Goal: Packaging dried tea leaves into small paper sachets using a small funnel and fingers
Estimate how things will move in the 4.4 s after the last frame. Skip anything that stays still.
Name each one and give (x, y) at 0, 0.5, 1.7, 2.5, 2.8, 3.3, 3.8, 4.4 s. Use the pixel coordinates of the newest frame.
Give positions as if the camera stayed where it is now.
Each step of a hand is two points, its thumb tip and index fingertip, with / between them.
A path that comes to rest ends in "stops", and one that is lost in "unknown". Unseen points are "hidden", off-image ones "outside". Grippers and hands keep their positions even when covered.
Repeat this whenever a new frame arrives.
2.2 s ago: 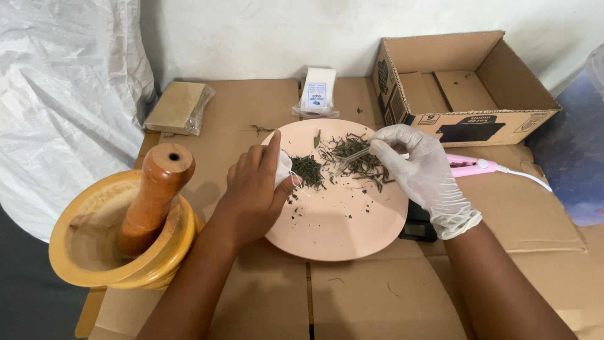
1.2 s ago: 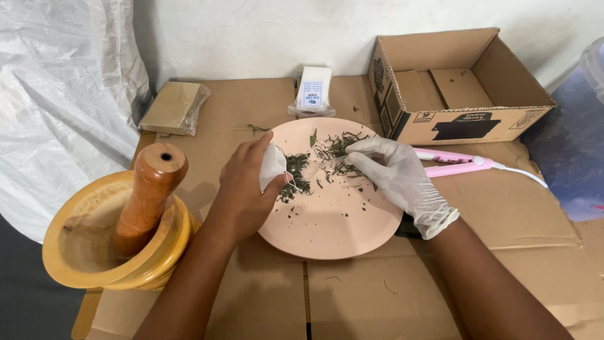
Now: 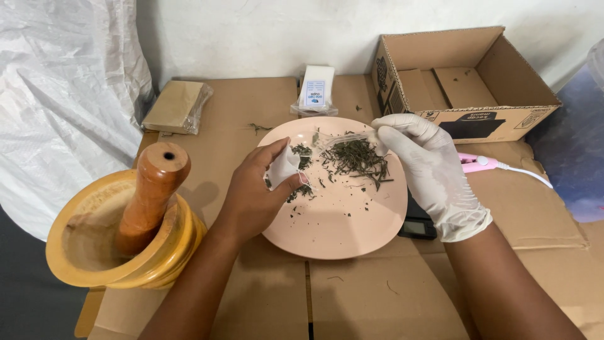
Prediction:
white drawstring tea sachet: (283, 167) (289, 165) (271, 155) (274, 158) (273, 159) (268, 156) (266, 156) (285, 165)
clear plastic spoon: (345, 138) (339, 137) (339, 147) (332, 159) (327, 168) (335, 155) (339, 145) (341, 136)
left hand: (302, 174)/(285, 138) (310, 176)/(290, 140) (294, 163)/(272, 133) (296, 165)/(275, 136) (295, 166)/(274, 137) (289, 161)/(267, 134) (287, 159)/(264, 133) (306, 173)/(287, 141)
right hand: (375, 130)/(370, 118) (366, 137)/(367, 123) (357, 145)/(354, 138) (347, 157)/(347, 151) (336, 164)/(337, 156) (356, 150)/(355, 141) (366, 141)/(364, 131) (369, 136)/(366, 125)

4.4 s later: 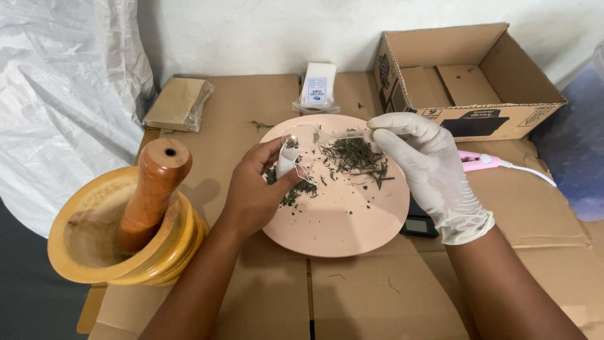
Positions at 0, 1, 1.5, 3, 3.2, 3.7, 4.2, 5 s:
white drawstring tea sachet: (287, 162) (270, 154) (274, 157) (254, 148) (254, 147) (271, 157) (272, 159) (261, 152)
clear plastic spoon: (343, 134) (327, 162) (353, 164) (321, 164) (311, 179) (352, 157) (331, 164) (333, 161)
left hand: (308, 171)/(289, 138) (292, 160)/(271, 134) (296, 163)/(275, 134) (277, 146)/(249, 123) (277, 145)/(250, 124) (294, 160)/(273, 134) (292, 163)/(272, 138) (283, 152)/(258, 127)
right hand: (371, 134)/(368, 123) (342, 157)/(339, 151) (365, 155)/(364, 152) (337, 163)/(331, 155) (327, 181)/(319, 173) (366, 149)/(366, 145) (347, 162)/(347, 155) (351, 157)/(352, 149)

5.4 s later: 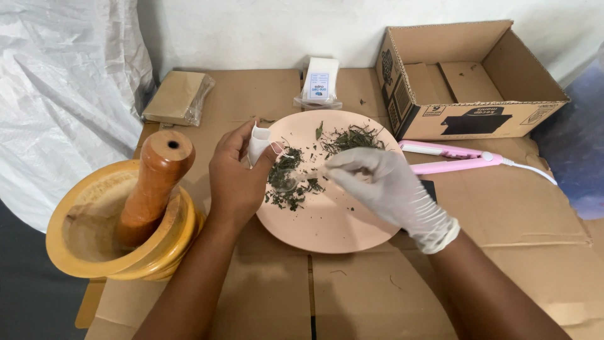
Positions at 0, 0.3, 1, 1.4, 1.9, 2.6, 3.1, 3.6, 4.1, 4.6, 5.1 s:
white drawstring tea sachet: (259, 145) (271, 153) (287, 167) (289, 166) (286, 159) (287, 163) (288, 161) (281, 152) (294, 163) stops
clear plastic spoon: (311, 176) (349, 162) (348, 161) (337, 162) (343, 158) (351, 158) (338, 162) (353, 145) (353, 136) (346, 138) (354, 129)
left hand: (281, 145)/(256, 121) (295, 157)/(273, 130) (299, 174)/(294, 150) (303, 170)/(297, 149) (305, 165)/(293, 141) (303, 167)/(293, 146) (303, 165)/(294, 141) (305, 160)/(285, 131) (313, 174)/(302, 144) (320, 173)/(309, 146) (314, 170)/(301, 142)
right hand: (326, 174)/(320, 165) (356, 153)/(357, 151) (362, 154)/(362, 151) (351, 156)/(349, 151) (361, 152)/(359, 144) (362, 151)/(362, 144) (351, 157)/(353, 151) (381, 134)/(378, 127) (386, 132)/(382, 125) (377, 135)/(371, 125) (386, 128)/(383, 120)

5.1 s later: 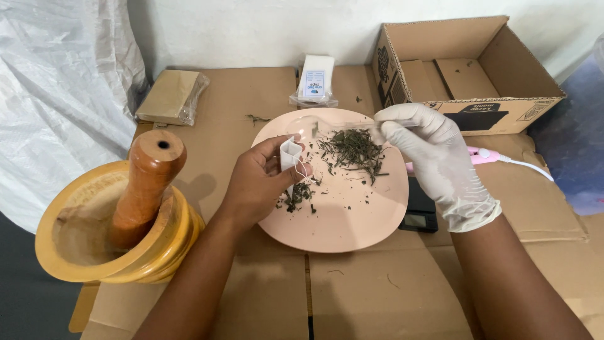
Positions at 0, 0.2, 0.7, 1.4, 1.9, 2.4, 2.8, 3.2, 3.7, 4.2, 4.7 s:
white drawstring tea sachet: (290, 160) (284, 156) (277, 150) (270, 146) (272, 148) (273, 149) (273, 151) (278, 159) (273, 150) (274, 150) (281, 157)
clear plastic spoon: (350, 126) (357, 152) (336, 161) (315, 174) (337, 164) (343, 152) (354, 149) (328, 159) (342, 146) (347, 140) (352, 135)
left hand: (310, 168)/(297, 139) (305, 166)/(292, 138) (300, 159)/(283, 131) (295, 152)/(275, 124) (296, 154)/(278, 126) (296, 155)/(279, 128) (295, 159)/(278, 133) (297, 160)/(284, 135) (296, 154)/(278, 127) (299, 159)/(282, 129) (304, 166)/(291, 133)
right hand: (383, 124)/(380, 116) (387, 135)/(382, 131) (356, 157)/(349, 150) (326, 177)/(318, 166) (354, 165)/(350, 156) (362, 152)/(357, 145) (374, 147)/(369, 140) (348, 161)/(342, 152) (362, 147)/(358, 138) (373, 136)/(371, 126) (384, 132)/(382, 124)

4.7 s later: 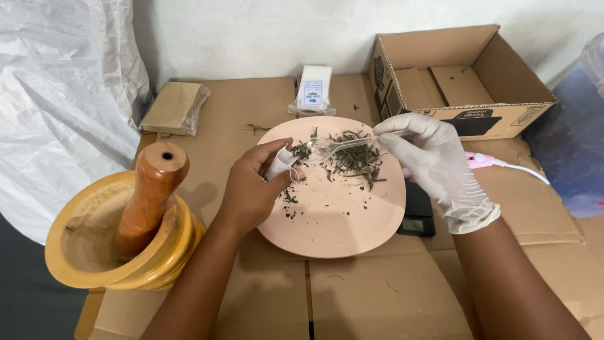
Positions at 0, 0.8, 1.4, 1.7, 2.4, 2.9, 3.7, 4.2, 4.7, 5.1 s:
clear plastic spoon: (349, 143) (347, 151) (340, 143) (339, 141) (340, 152) (330, 164) (327, 166) (333, 157) (341, 131) (334, 137)
left hand: (303, 172)/(290, 141) (302, 177)/(296, 140) (306, 175)/(296, 140) (306, 175)/(297, 141) (303, 177)/(297, 141) (296, 166)/(281, 132) (300, 170)/(286, 143) (297, 161)/(277, 130) (303, 167)/(283, 135) (307, 169)/(291, 144)
right hand: (380, 139)/(377, 131) (372, 144)/(365, 142) (370, 143)/(363, 143) (371, 140)/(363, 140) (370, 149)/(362, 153) (346, 157)/(335, 157) (346, 169)/(341, 163) (352, 157)/(349, 150) (370, 133)/(366, 124) (358, 139)/(357, 128)

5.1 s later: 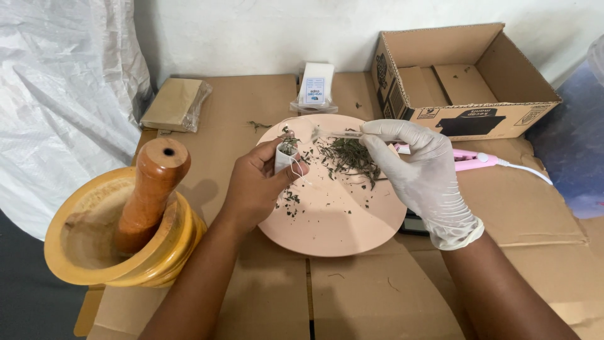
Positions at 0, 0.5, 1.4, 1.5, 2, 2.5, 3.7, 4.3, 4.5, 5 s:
white drawstring tea sachet: (285, 159) (282, 157) (282, 167) (282, 168) (285, 170) (300, 177) (298, 175) stops
clear plastic spoon: (337, 135) (335, 136) (338, 171) (333, 171) (347, 132) (353, 156) (354, 162) (352, 167) (371, 149) (367, 152)
left hand: (309, 167)/(292, 141) (306, 170)/(291, 140) (311, 175)/(296, 136) (310, 174)/(296, 136) (309, 174)/(297, 137) (318, 186)/(319, 146) (318, 182)/(312, 141) (318, 181)/(313, 142) (313, 179)/(306, 139) (312, 178)/(307, 139)
right hand: (361, 138)/(360, 126) (362, 138)/(359, 130) (353, 183)/(344, 172) (353, 182)/(335, 171) (341, 176)/(340, 138) (314, 169)/(321, 159) (324, 167)/(320, 164) (321, 172)/(318, 168) (339, 159)/(336, 156) (339, 161)/(336, 156)

